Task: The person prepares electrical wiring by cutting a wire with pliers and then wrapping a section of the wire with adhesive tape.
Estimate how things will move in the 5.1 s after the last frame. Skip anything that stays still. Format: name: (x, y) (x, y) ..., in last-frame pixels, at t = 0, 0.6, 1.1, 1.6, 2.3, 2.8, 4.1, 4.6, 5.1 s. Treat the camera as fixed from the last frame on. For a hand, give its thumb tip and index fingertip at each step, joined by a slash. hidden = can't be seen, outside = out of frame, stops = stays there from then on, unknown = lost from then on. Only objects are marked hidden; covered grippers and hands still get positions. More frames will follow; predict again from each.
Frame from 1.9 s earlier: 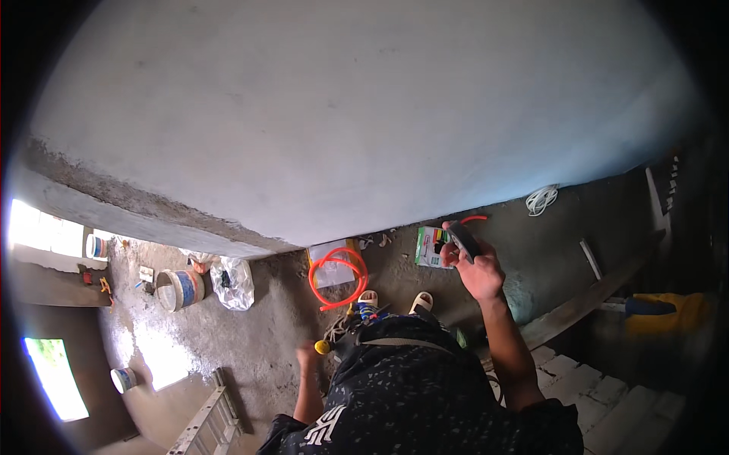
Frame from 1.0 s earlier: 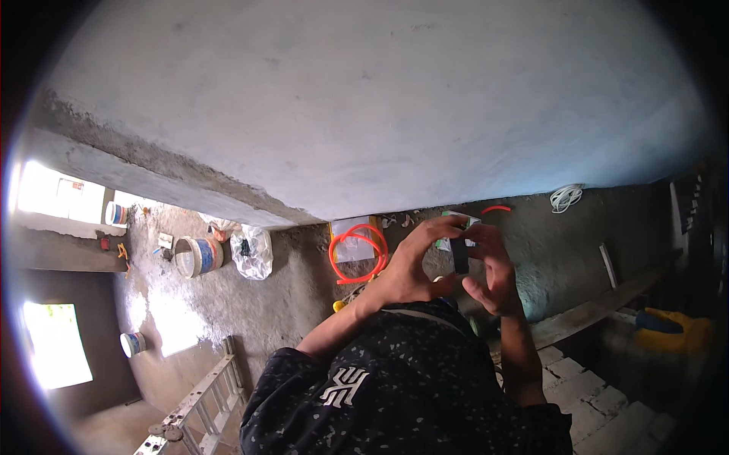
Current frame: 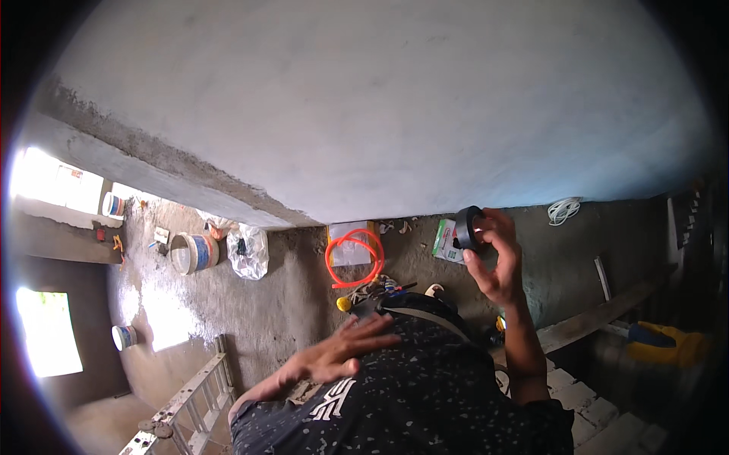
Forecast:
roll of black electrical tape: (469, 229) (478, 240) (483, 254) hidden hidden hidden (465, 268) (460, 276) (463, 285)
left hand: (340, 384)/(394, 340) (401, 348)/(403, 309) (410, 263)/(417, 238) (343, 334)/(338, 335) (333, 299)/(352, 301) (360, 306)/(380, 308) (449, 289)/(451, 270) (439, 289)/(441, 273) (436, 293)/(440, 282)
right hand: (469, 253)/(476, 242) (472, 261)/(479, 251) (469, 272)/(481, 259) (468, 351)/(468, 348) (475, 340)/(478, 338) (463, 318)/(466, 320) (457, 294)/(468, 269) (461, 301)/(464, 277) (465, 309)/(464, 283)

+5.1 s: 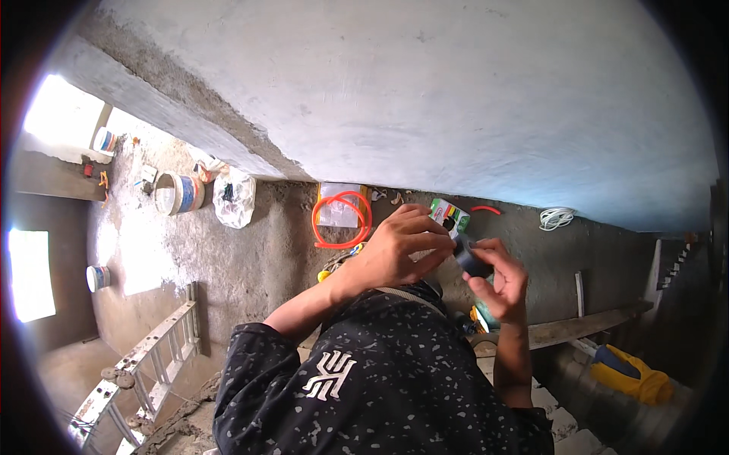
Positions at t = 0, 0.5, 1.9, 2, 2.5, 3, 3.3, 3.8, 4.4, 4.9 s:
roll of black electrical tape: (472, 256) (477, 277) (474, 246) (472, 244) (462, 241) (448, 243) (456, 239) (478, 257) (475, 277) (452, 304)
left hand: (443, 259)/(451, 248) (444, 291)/(462, 283) (444, 256)/(448, 240) (441, 252)/(448, 237) (433, 240)/(438, 234) (422, 237)/(426, 230) (435, 240)/(437, 228) (459, 247)/(462, 240) (457, 246)/(455, 254) (423, 241)/(426, 236)
right hand: (470, 281)/(472, 255) (489, 284)/(467, 274) (471, 267)/(478, 241) (468, 266)/(477, 238) (454, 263)/(464, 236) (445, 261)/(452, 237) (454, 257)/(460, 233) (471, 273)/(486, 257) (475, 288)/(481, 287) (455, 307)/(455, 312)

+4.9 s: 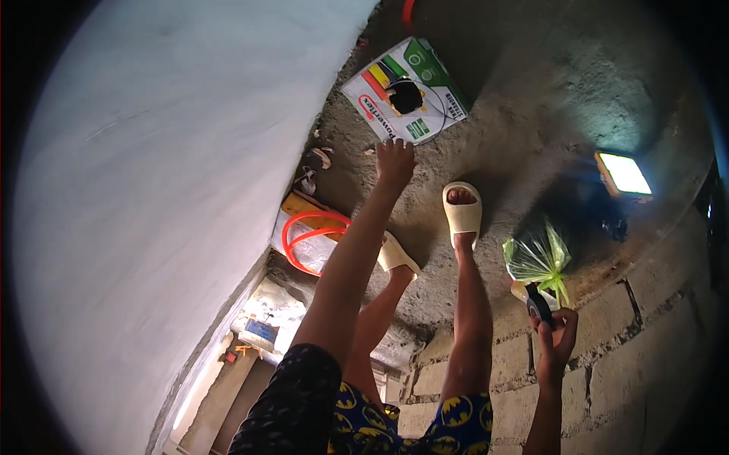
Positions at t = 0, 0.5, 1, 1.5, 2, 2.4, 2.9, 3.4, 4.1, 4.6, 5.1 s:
roll of black electrical tape: (539, 306) (528, 298) (535, 306) (525, 306) (528, 367) outside hidden hidden hidden outside outside
thin black wire: (431, 97) (431, 97) (447, 130) (431, 171) hidden hidden hidden hidden hidden outside outside
green and white cardboard wire box: (404, 94) (404, 94) (412, 114) (414, 124) stops
left hand: (414, 161)/(407, 151) (425, 153)/(422, 122) (431, 159)/(426, 129) (412, 194)/(417, 183) unknown
right hand: (544, 325)/(553, 315) (530, 308)/(540, 301) (531, 317)/(542, 311) (522, 327)/(532, 318) outside/(503, 453) unknown

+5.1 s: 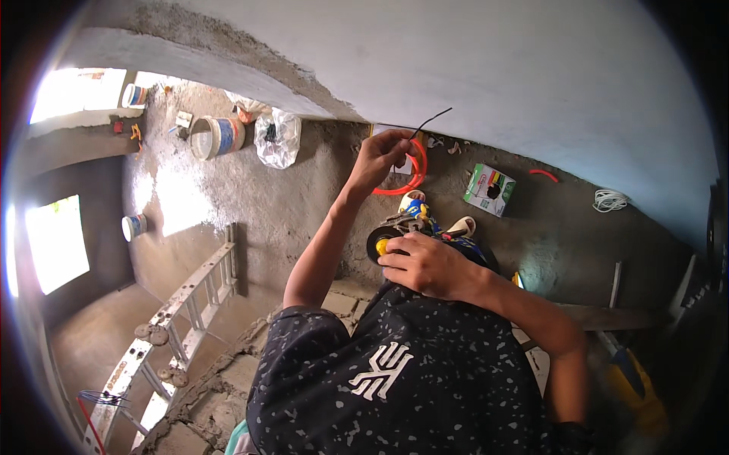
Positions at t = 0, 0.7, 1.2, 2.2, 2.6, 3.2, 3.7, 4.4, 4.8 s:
roll of black electrical tape: (385, 246) (381, 245) (381, 245) (381, 245) (381, 245) (381, 245) (383, 248) (397, 249) (463, 163)
thin black wire: (423, 125) (435, 141) (448, 148) (447, 152) (400, 141) (405, 139) (409, 140) (415, 132) (447, 160)
red-handled pliers: hidden (435, 247) (501, 197) (467, 158) (433, 230) (416, 240) hidden hidden hidden
left hand: (408, 144)/(413, 138) (420, 157)/(425, 154) (434, 160)/(439, 163) (438, 160)/(439, 160) (397, 146)/(402, 146) (400, 145)/(404, 147) (401, 150)/(408, 146) (410, 149)/(418, 142) (434, 167)/(439, 161)
right hand: (399, 278)/(391, 272) (443, 254)/(449, 244) (512, 213)/(504, 192) (458, 167)/(458, 171) (442, 233)/(436, 222) (434, 250)/(419, 226) (381, 266)/(368, 237) (398, 278)/(368, 230) (461, 196)/(449, 148)

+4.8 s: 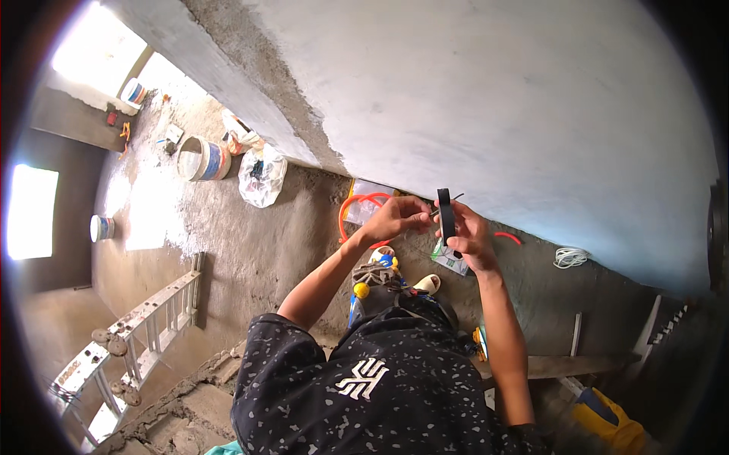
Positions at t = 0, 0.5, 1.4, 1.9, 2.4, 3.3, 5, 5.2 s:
roll of black electrical tape: (447, 216) (455, 230) (449, 234) (451, 245) (452, 238) (453, 246) (454, 234) (452, 230)
thin black wire: (436, 212) (445, 197) (458, 210) (456, 209) (456, 216) (453, 225) (470, 235) (462, 217)
left hand: (425, 216)/(429, 213) (429, 213)/(432, 207) (440, 218)/(442, 215) (437, 216)/(440, 219) (437, 227)/(440, 216) (444, 221)/(442, 230) (449, 237)/(443, 229) (448, 220)/(456, 215)
right hand: (451, 240)/(441, 201) (459, 248)/(457, 215) (461, 253)/(451, 223) (459, 261)/(452, 231) (461, 252)/(451, 226) (461, 255)/(450, 230) (451, 246)/(455, 215) (440, 242)/(447, 208)

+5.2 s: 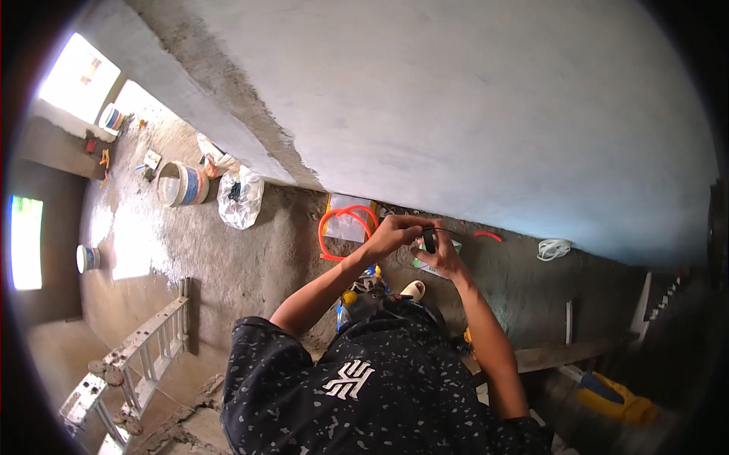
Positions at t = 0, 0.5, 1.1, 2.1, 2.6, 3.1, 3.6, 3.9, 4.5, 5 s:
roll of black electrical tape: (429, 240) (430, 235) (432, 240) (438, 229) (337, 297) (345, 300) stops
thin black wire: (437, 227) (442, 228) (426, 218) (405, 203) (389, 205) (420, 202) (452, 278) (454, 288) (416, 235) (384, 176)
coiled orange flexible conduit: (349, 233) (349, 233) (349, 233) (349, 233) (349, 233) (349, 233) (349, 233) (349, 233) (346, 225) (384, 267)
left hand: (424, 231)/(432, 226) (428, 226)/(426, 225) (419, 217)/(424, 224) (394, 216)/(397, 225) (370, 215)/(380, 221) (421, 218)/(423, 214) (327, 257)/(321, 258) (336, 263)/(314, 269) (353, 215)/(361, 223) (380, 199)/(381, 219)
right hand: (418, 253)/(422, 219) (423, 240)/(424, 231) (425, 251)/(424, 229) (419, 240)/(424, 220) (344, 312)/(334, 281) (425, 234)/(417, 234) (455, 284)/(452, 290) (454, 290)/(452, 296) (418, 242)/(414, 236) (423, 193)/(409, 192)

